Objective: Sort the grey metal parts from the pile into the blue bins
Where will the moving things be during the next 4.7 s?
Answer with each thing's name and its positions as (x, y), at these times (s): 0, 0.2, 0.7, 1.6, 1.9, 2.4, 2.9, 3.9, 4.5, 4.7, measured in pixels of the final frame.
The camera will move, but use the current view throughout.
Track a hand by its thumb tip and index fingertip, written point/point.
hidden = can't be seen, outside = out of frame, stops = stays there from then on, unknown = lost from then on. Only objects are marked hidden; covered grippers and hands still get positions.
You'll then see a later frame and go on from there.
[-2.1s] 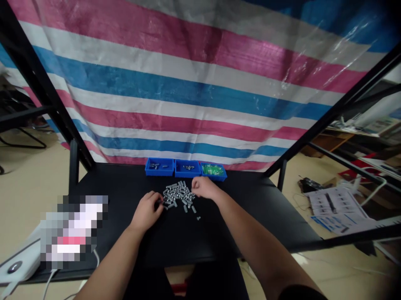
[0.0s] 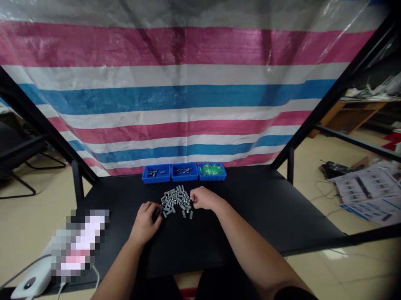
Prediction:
grey metal cylinder: (157, 210) (157, 210) (157, 209) (158, 170) hidden hidden hidden hidden hidden hidden
short grey metal part: (191, 200) (192, 178) hidden hidden hidden hidden hidden hidden hidden hidden
left hand: (159, 214)/(162, 209) (159, 213)/(161, 209) (158, 211)/(159, 209) (159, 173)/(160, 167) (162, 188)/(164, 186) (162, 198)/(164, 195) (162, 196)/(165, 196) (150, 196)/(149, 191) (153, 185)/(157, 181) (155, 178)/(160, 170)
right hand: (195, 204)/(192, 202) (192, 185)/(190, 181) (194, 198)/(191, 197) (192, 196)/(186, 193) (192, 197)/(187, 195) (176, 181)/(174, 175) (190, 192)/(188, 191) (185, 177)/(183, 175) (190, 198)/(188, 199) (191, 197)/(189, 199)

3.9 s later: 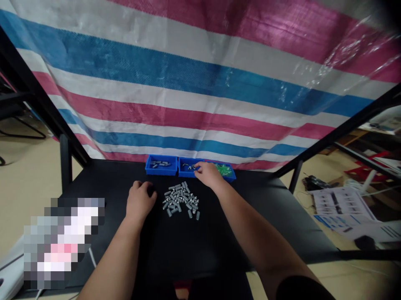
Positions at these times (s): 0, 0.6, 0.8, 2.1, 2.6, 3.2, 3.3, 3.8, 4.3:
left hand: (154, 190)/(152, 184) (160, 179)/(164, 175) (165, 172)/(171, 164) (168, 195)/(173, 191) (165, 169)/(166, 164) (170, 188)/(171, 184) (171, 188)/(172, 185) (168, 172)/(166, 164) (172, 181)/(175, 179)
right hand: (195, 174)/(193, 171) (198, 197)/(195, 198) (199, 197)/(196, 198) (194, 184)/(195, 184) (192, 192)/(189, 189) (186, 176)/(181, 173) (188, 183)/(184, 183) (188, 191)/(183, 191) (190, 188)/(189, 188)

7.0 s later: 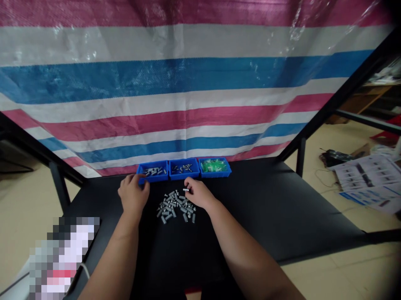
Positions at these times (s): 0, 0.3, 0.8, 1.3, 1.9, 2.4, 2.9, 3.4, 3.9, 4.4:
short grey metal part: (186, 190) (173, 180) hidden hidden hidden hidden hidden hidden hidden hidden
left hand: (146, 180)/(145, 176) (139, 193)/(136, 188) (145, 173)/(143, 172) (158, 182)/(157, 182) (164, 195)/(168, 191) (165, 196)/(170, 193) (165, 188)/(167, 186) (166, 193)/(169, 189) stops
right hand: (188, 193)/(184, 189) (173, 185)/(173, 183) (190, 198)/(188, 197) (190, 201)/(186, 200) (178, 182)/(173, 177) (179, 182)/(178, 178) (167, 190)/(165, 186) (178, 187)/(177, 184) (181, 178)/(180, 177) (188, 204)/(186, 203)

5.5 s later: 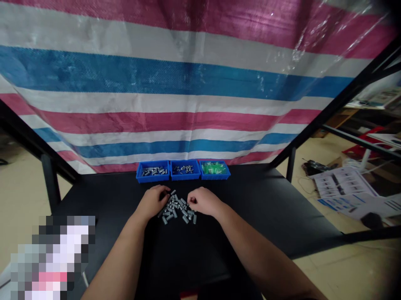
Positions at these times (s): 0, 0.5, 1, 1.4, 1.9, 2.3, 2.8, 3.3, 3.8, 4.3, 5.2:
small grey metal nut: (190, 203) (185, 183) hidden hidden hidden hidden hidden hidden hidden hidden hidden
right hand: (193, 205)/(190, 207) (189, 185)/(188, 183) (188, 189)/(188, 189) (194, 183)/(193, 180) (193, 177)/(191, 177) (190, 185)/(190, 185) (189, 183)/(190, 184) (194, 203)/(195, 203) (192, 178)/(192, 173) (190, 200)/(187, 199) (185, 198)/(182, 195)

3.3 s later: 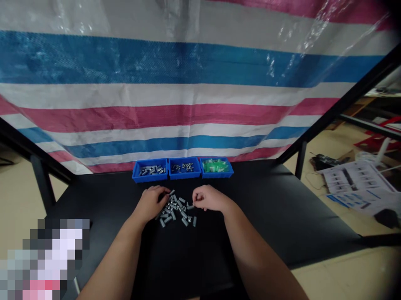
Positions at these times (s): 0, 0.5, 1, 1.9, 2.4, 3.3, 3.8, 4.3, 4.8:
right hand: (194, 204)/(194, 203) (190, 177)/(192, 171) (189, 201)/(186, 199) (184, 198)/(180, 196) (176, 191)/(173, 186) (180, 196)/(175, 193) (185, 198)/(182, 198) (177, 198)/(174, 195) (179, 195)/(174, 195)

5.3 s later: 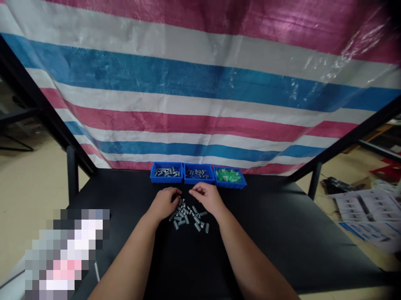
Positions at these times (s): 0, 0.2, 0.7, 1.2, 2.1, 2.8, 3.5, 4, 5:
right hand: (190, 193)/(192, 192) (186, 191)/(188, 180) (188, 206)/(185, 204) (193, 198)/(190, 196) (189, 204)/(187, 204) (187, 203)/(183, 200) (191, 196)/(187, 192) (188, 205)/(186, 206) (186, 204)/(181, 202)

